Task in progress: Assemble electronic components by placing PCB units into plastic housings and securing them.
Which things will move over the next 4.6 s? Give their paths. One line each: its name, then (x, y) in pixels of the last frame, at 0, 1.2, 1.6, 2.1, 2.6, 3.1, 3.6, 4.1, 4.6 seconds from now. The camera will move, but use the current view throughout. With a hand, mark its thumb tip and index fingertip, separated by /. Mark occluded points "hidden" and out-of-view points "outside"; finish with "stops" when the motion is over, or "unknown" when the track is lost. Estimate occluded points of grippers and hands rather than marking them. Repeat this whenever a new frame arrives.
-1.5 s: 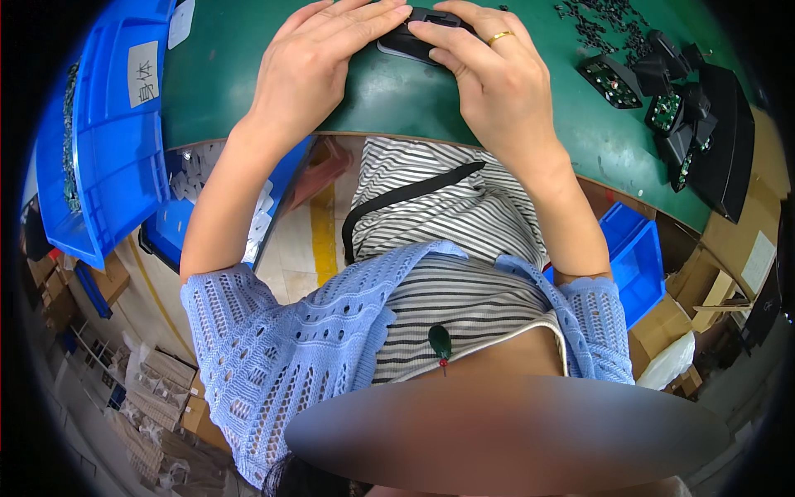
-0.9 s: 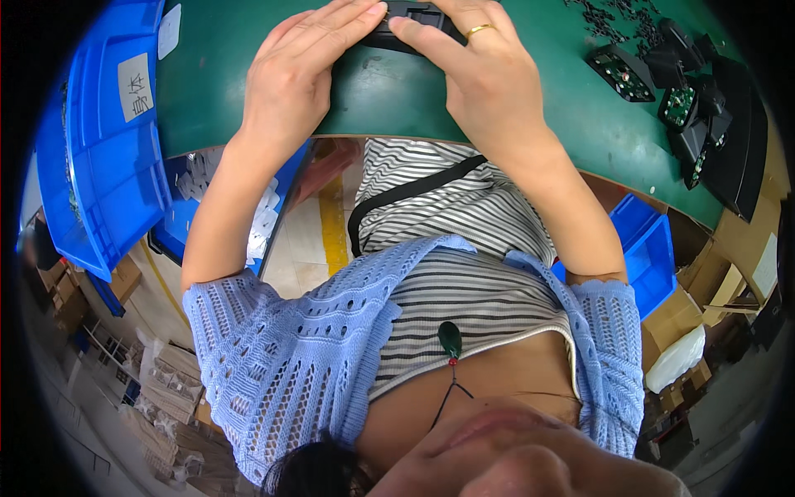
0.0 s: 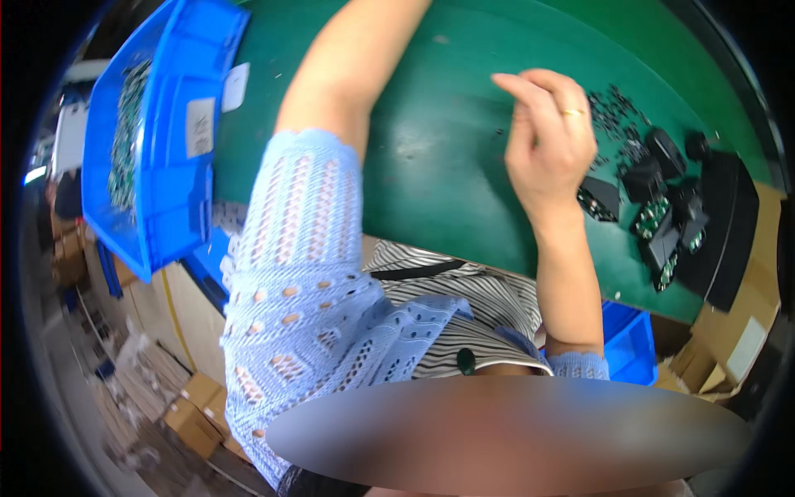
white plastic cover: (235, 87) (295, 73) (361, 78) (475, 95) (481, 107) (489, 85) (491, 107) (456, 117) (446, 141)
black plastic housing: (599, 199) (599, 199) (599, 199) (599, 199) (599, 199) (599, 199) (599, 199) (599, 199) (577, 220)
small black plastic pin: hidden hidden hidden (492, 77) (480, 84) (478, 84) (453, 88) (432, 91) hidden
left hand: outside (312, 62)/(290, 39) (358, 58)/(348, 55) (473, 81)/(481, 65) (472, 89)/(477, 75) (474, 89)/(473, 84) (471, 95)/(470, 94) (429, 65)/(433, 68) (449, 144)/(437, 93)
right hand: (521, 100)/(501, 79) (516, 123)/(511, 94) (518, 120)/(510, 111) (503, 74)/(505, 71) (493, 87)/(501, 86) (486, 88)/(497, 92) (483, 100)/(500, 81) (500, 121)/(547, 75) (563, 224)/(583, 203)

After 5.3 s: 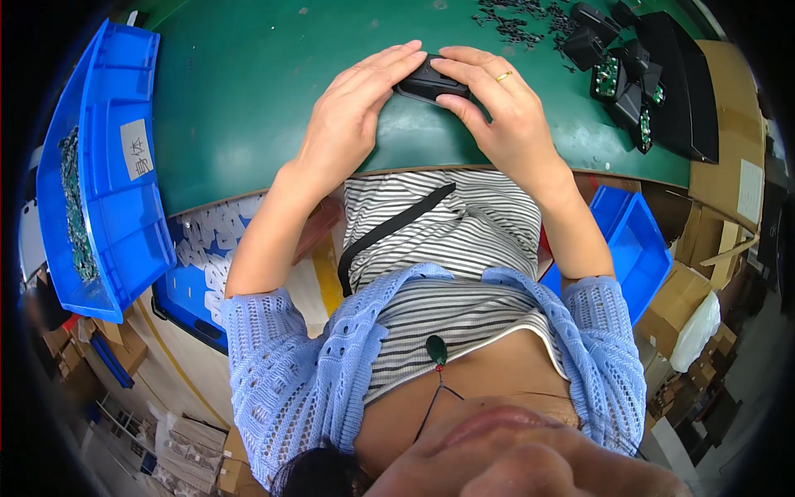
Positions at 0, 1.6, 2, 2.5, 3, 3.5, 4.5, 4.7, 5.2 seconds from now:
white plastic cover: hidden hidden hidden hidden hidden hidden (230, 209) (249, 88) (249, 59)
white plastic cover: hidden hidden hidden hidden hidden hidden (250, 191) (289, 72) (282, 59)
white plastic cover: hidden hidden hidden hidden hidden hidden hidden (246, 71) (244, 45)
left hand: (384, 86)/(423, 56) outside (245, 219)/(242, 226) (273, 178)/(265, 204) (252, 187)/(254, 191) (247, 188)/(250, 186) (206, 219)/(217, 175) (240, 79)/(248, 66) (240, 42)/(234, 44)
right hand: (444, 97)/(442, 65) (510, 2)/outside outside outside outside (604, 50)/(624, 33) (570, 38)/(586, 22) (568, 38)/(584, 24) (574, 44)/(586, 17)

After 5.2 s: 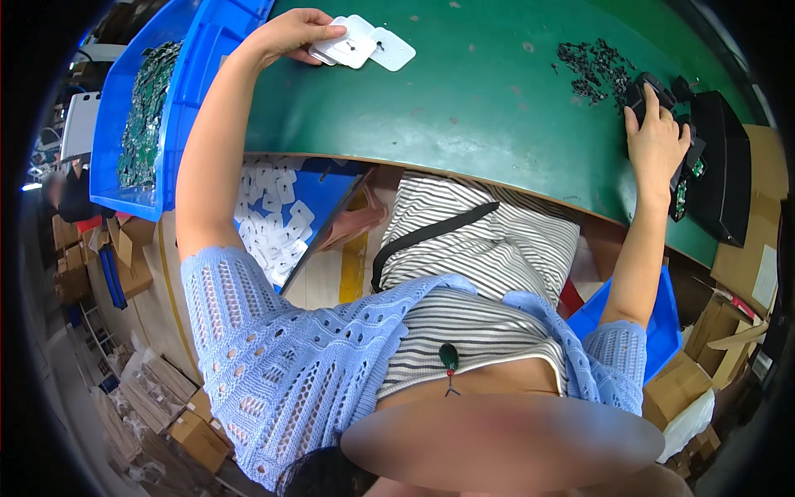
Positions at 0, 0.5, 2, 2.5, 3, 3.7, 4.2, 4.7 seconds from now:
white plastic cover: (348, 46) (342, 66) (514, 123) hidden hidden hidden hidden hidden
white plastic cover: (390, 50) (390, 50) (390, 50) (390, 50) (390, 50) (390, 50) (390, 50) (424, 47)
white plastic cover: (355, 30) (343, 42) stops
black plastic housing: (638, 102) (635, 98) (558, 115) (508, 123) (508, 119) hidden hidden hidden
black plastic housing: (656, 89) (656, 89) (656, 89) (656, 89) (650, 85) (642, 80) (654, 88) (583, 72)
left hand: (347, 27)/(338, 28) (313, 25)/(296, 25) (507, 125)/(530, 91) (457, 111)/(506, 100) (473, 136)/(502, 100) outside (397, 66)/(396, 32) (438, 112)/(429, 59)
right hand: (632, 110)/(646, 86) (628, 113)/(649, 88) (559, 135)/(576, 104) (520, 138)/(520, 105) (519, 134)/(512, 95) (648, 79)/(659, 67) (656, 85)/(666, 72) (606, 94)/(602, 71)

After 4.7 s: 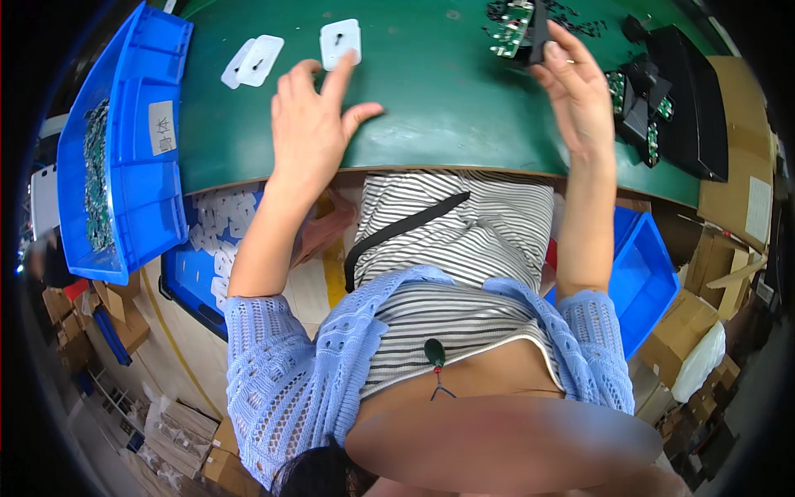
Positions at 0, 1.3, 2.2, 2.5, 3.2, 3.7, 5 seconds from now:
white plastic cover: (340, 42) (389, 11) (421, 58) hidden hidden hidden outside
white plastic cover: (260, 60) (260, 60) (260, 60) (260, 60) (260, 60) (260, 60) (309, 72)
black plastic housing: (524, 30) (530, 69) (462, 46) (413, 65) (423, 49) hidden hidden
left hand: (375, 105)/(353, 53) (453, 49)/(443, 12) (391, 64)/(406, 17) (378, 70)/(412, 40) (399, 59)/(408, 26) outside (316, 75)/(308, 42)
right hand: (554, 48)/(546, 25) (553, 92)/(522, 56) (481, 49)/(472, 27) (435, 63)/(419, 41) (436, 40)/(423, 24) outside (651, 111)/(654, 104)

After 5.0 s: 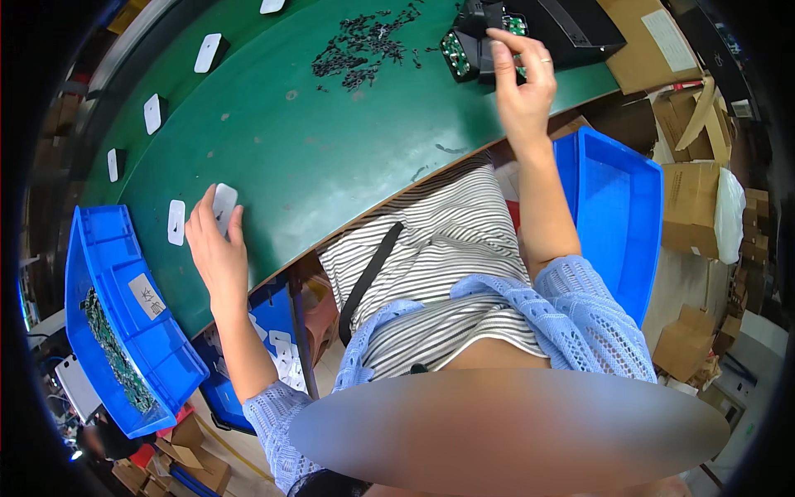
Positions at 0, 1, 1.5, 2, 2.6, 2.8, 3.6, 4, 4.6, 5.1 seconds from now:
white plastic cover: (222, 207) (253, 204) (277, 194) (289, 202) (336, 150) (323, 164) (313, 47) (313, 12) outside outside
black plastic housing: (460, 55) (444, 54) (373, 120) (388, 107) (361, 122) (333, 149) (329, 153) (314, 55) outside (275, 1)
left hand: (231, 205)/(209, 185) (225, 213)/(255, 169) (255, 191)/(272, 147) (267, 213)/(277, 167) (330, 156)/(323, 116) (312, 163)/(311, 123) (323, 178)/(326, 140) (308, 20)/(307, 19) (292, 0)/(295, 9) (227, 155)/(204, 138)
right hand: (494, 42)/(493, 34) (454, 59)/(435, 45) (362, 111)/(345, 92) (399, 126)/(389, 94) (391, 118)/(378, 95) (370, 144)/(348, 129) (362, 141)/(332, 132) (391, 60)/(381, 51) (363, 86)/(349, 72) (382, 61)/(367, 56)

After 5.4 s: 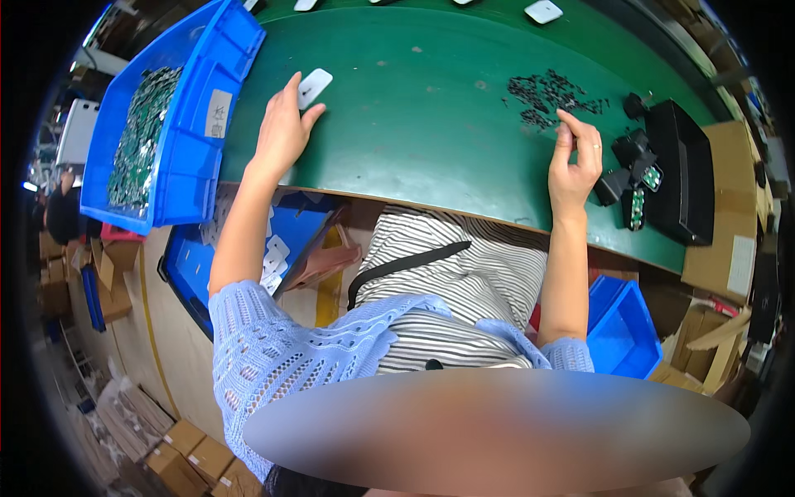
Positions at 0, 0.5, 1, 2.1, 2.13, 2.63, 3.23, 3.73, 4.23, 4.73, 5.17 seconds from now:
white plastic cover: (312, 87) (405, 107) (431, 121) hidden hidden hidden (584, 37) (574, 32) (561, 25) stops
black plastic housing: (611, 186) (611, 186) (606, 184) (497, 165) (498, 165) (505, 161) (584, 48) hidden hidden hidden hidden
left hand: (324, 103)/(304, 71) (363, 97)/(424, 76) (402, 127)/(433, 92) (461, 158)/(498, 148) (460, 158)/(498, 148) (476, 167)/(498, 138) (572, 35)/(566, 42) (599, 54)/(580, 24) (287, 207)/(291, 208) (286, 177)/(290, 193) (304, 157)/(301, 172)
right hand: (568, 126)/(564, 114) (631, 188)/(653, 182) (590, 177)/(604, 168) (503, 182)/(507, 156) (503, 182)/(507, 157) (510, 157)/(509, 137) (584, 104)/(591, 104) (616, 108)/(614, 104) (606, 100)/(604, 94) (585, 108)/(579, 102) (574, 107)/(567, 101)

